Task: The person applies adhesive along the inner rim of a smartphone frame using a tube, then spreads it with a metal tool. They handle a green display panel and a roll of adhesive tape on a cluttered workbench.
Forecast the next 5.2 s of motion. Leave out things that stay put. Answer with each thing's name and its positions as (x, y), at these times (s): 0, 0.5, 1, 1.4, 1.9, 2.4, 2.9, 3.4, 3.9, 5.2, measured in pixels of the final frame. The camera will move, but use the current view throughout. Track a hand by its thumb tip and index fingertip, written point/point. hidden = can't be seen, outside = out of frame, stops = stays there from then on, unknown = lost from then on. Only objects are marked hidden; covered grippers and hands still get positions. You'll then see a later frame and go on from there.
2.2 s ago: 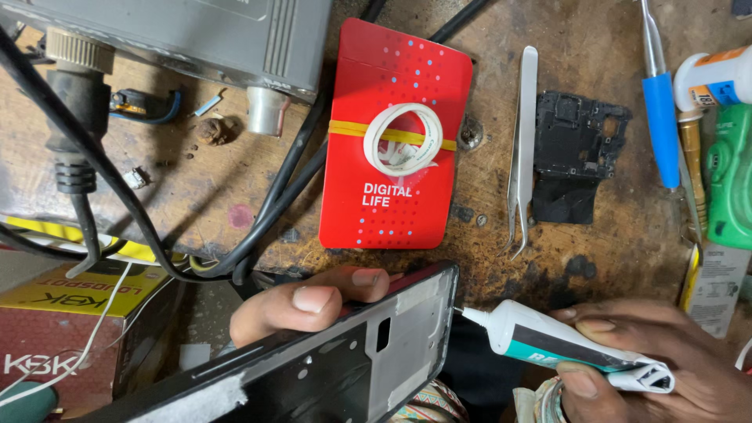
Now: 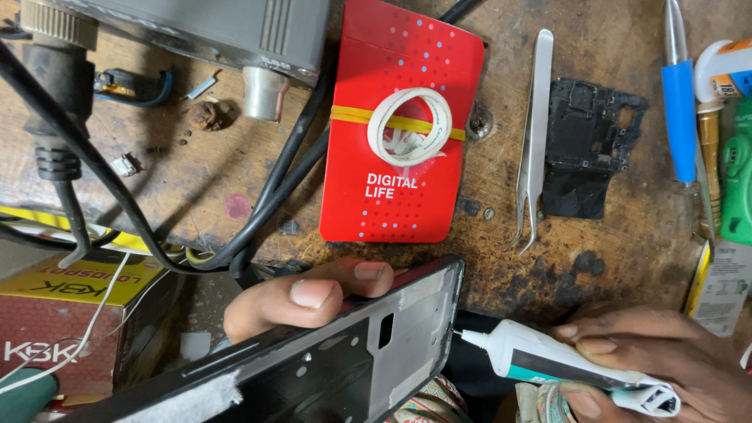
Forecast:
black smartphone frame: hidden hidden hidden (291, 391) (317, 400) outside outside outside outside outside
white and teal adhesive tube: (562, 365) (559, 373) (560, 380) (560, 377) (673, 397) (610, 315) (593, 368) (594, 388) (583, 388) outside
right hand: (565, 381)/(590, 340) (559, 383)/(584, 346) (564, 391)/(588, 350) (561, 387)/(586, 347) (713, 385)/(648, 346) (671, 405)/(588, 288) outside/(629, 352) outside/(646, 350) outside/(622, 361) outside/(625, 395)

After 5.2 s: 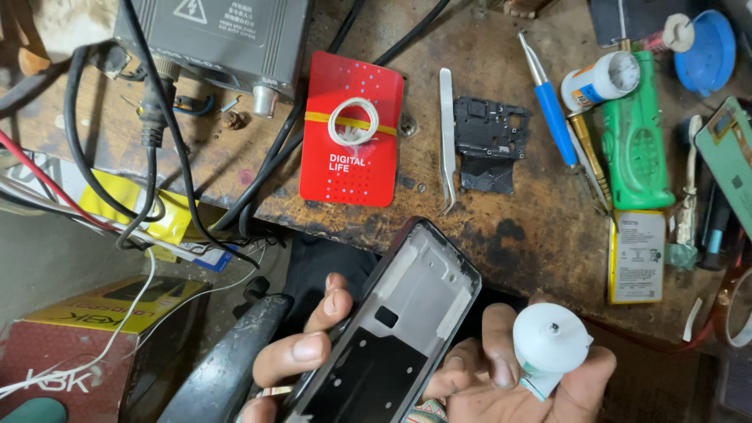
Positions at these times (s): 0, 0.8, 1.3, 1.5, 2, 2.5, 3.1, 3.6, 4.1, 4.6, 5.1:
black smartphone frame: (370, 358) (378, 314) (367, 311) (367, 311) (373, 317) stops
white and teal adhesive tube: (549, 348) (604, 293) (558, 258) (552, 250) (541, 273) (533, 277) (532, 282) (529, 287) (526, 293) (522, 298) (521, 304)
left hand: (272, 359)/(345, 293) (321, 317)/(401, 269) (314, 300)/(393, 264) (314, 306)/(393, 264) (321, 319)/(393, 276) stops
right hand: (609, 352)/(534, 314) (607, 320)/(611, 270) (567, 267)/(594, 236) (573, 271)/(593, 234) (541, 280)/(561, 260) (530, 281)/(554, 265) (529, 286)/(552, 271) (527, 290)/(550, 275) (523, 296)/(549, 283) (520, 302)/(549, 283) (518, 309)/(543, 283)

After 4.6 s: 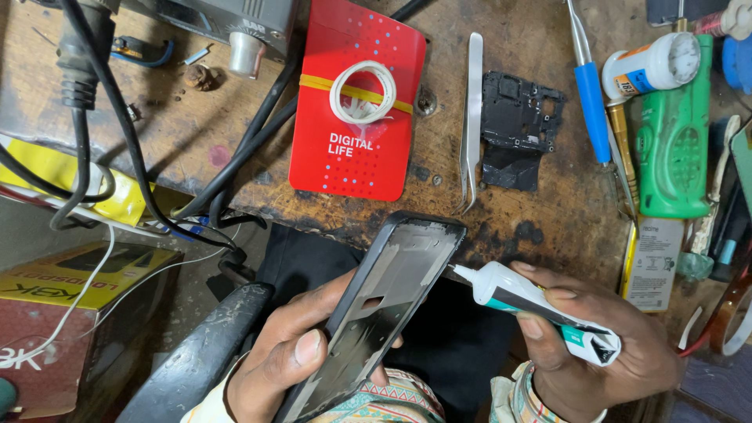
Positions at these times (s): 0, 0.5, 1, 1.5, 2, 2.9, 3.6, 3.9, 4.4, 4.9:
black smartphone frame: (369, 325) (368, 325) (367, 323) (390, 336) (388, 344) (373, 338) (365, 297) stops
white and teal adhesive tube: (537, 307) (534, 312) (531, 315) (650, 279) (591, 274) (524, 328) (533, 299) (524, 298) (517, 304) (513, 311)
left hand: (309, 340)/(388, 276) (307, 341)/(389, 275) (304, 339)/(389, 274) (312, 371)/(396, 278) (309, 398)/(396, 286) (292, 395)/(379, 267) (296, 325)/(372, 228) (298, 325)/(376, 232) stops
right hand: (535, 311)/(570, 292) (529, 317)/(560, 291) (523, 320)/(554, 293) (688, 319)/(655, 270) (584, 327)/(630, 287) (519, 360)/(589, 322) (522, 308)/(553, 276) (512, 297)/(542, 276) (506, 297)/(537, 280) (499, 302)/(531, 285)

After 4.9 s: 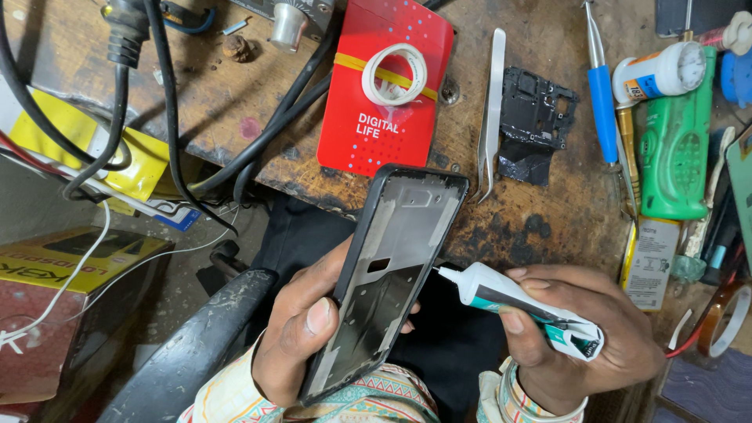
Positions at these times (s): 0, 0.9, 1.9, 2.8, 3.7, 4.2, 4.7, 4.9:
black smartphone frame: (383, 284) (380, 284) (379, 284) (377, 283) (394, 244) (393, 228) (398, 227) (398, 225)
white and teal adhesive tube: (522, 307) (513, 316) (506, 331) (495, 340) (587, 293) (545, 301) (534, 301) (532, 302)
left hand: (325, 304)/(387, 228) (322, 304)/(384, 226) (319, 298)/(379, 232) (317, 300)/(380, 233) (313, 245)/(392, 200) (322, 244)/(392, 195) (331, 249)/(401, 200) (331, 249)/(403, 203)
right hand: (510, 297)/(539, 283) (505, 311)/(531, 290) (495, 333)/(520, 304) (478, 343)/(505, 313) (583, 304)/(591, 267) (527, 300)/(550, 275) (522, 295)/(543, 277) (518, 294)/(538, 278)

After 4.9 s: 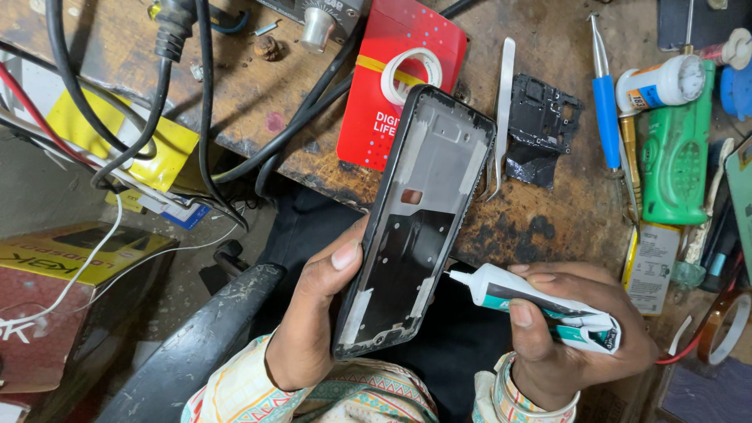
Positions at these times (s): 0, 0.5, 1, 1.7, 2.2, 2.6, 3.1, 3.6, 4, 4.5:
black smartphone frame: (412, 226) (411, 225) (412, 225) (413, 225) (410, 224) (410, 223) (403, 223) (307, 285) (327, 315) (369, 315)
white and teal adhesive tube: (538, 303) (531, 313) (527, 321) (521, 331) (516, 336) (511, 341) (575, 365) (588, 280) (565, 256) (542, 266)
left hand: (350, 245)/(416, 206) (348, 243)/(416, 212) (350, 244)/(417, 217) (352, 244)/(416, 220) (350, 246)/(413, 219) (349, 246)/(410, 216) (333, 244)/(400, 205) (351, 376)/(325, 196) (330, 281)/(329, 222) (355, 310)/(346, 258)
right hand: (526, 294)/(544, 282) (517, 304)/(538, 289) (511, 311)/(540, 293) (503, 323)/(528, 300) (496, 342)/(520, 309) (491, 349)/(519, 314) (575, 375)/(581, 337) (575, 281)/(592, 257) (538, 246)/(569, 227) (520, 252)/(551, 241)

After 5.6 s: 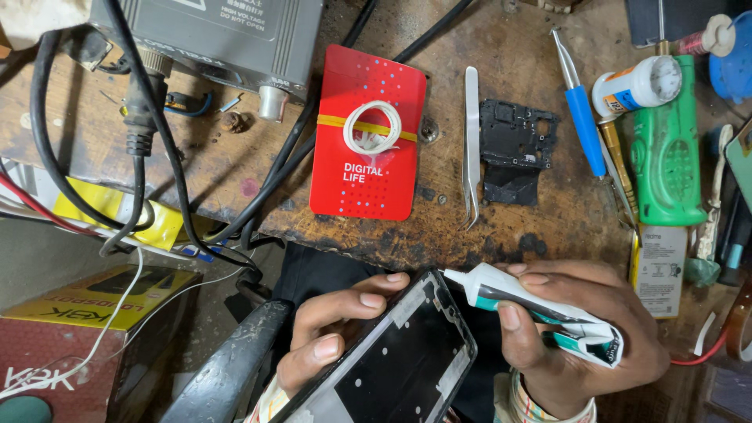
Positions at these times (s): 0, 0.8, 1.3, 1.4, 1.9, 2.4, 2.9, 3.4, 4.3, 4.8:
black smartphone frame: (362, 378) (364, 379) (352, 377) (349, 379) (349, 379) (348, 379) (347, 380) (354, 409) outside outside
white and teal adhesive tube: (536, 307) (537, 308) (535, 310) (535, 312) (537, 314) (537, 320) (539, 311) (554, 308) (573, 343) (620, 343)
left hand: (345, 376)/(335, 336) (345, 379)/(339, 339) (345, 390)/(331, 329) (343, 386)/(327, 325) (335, 364)/(332, 323) (340, 371)/(327, 325) (336, 367)/(329, 325) (325, 419)/(323, 374) outside/(307, 389) outside/(272, 359)
right hand: (513, 292)/(540, 276) (515, 295)/(539, 282) (513, 295)/(536, 281) (513, 297)/(535, 282) (516, 301)/(535, 285) (518, 305)/(535, 289) (538, 302)/(566, 284) (642, 365)/(566, 272) (660, 403)/(598, 309) (640, 371)/(624, 314)

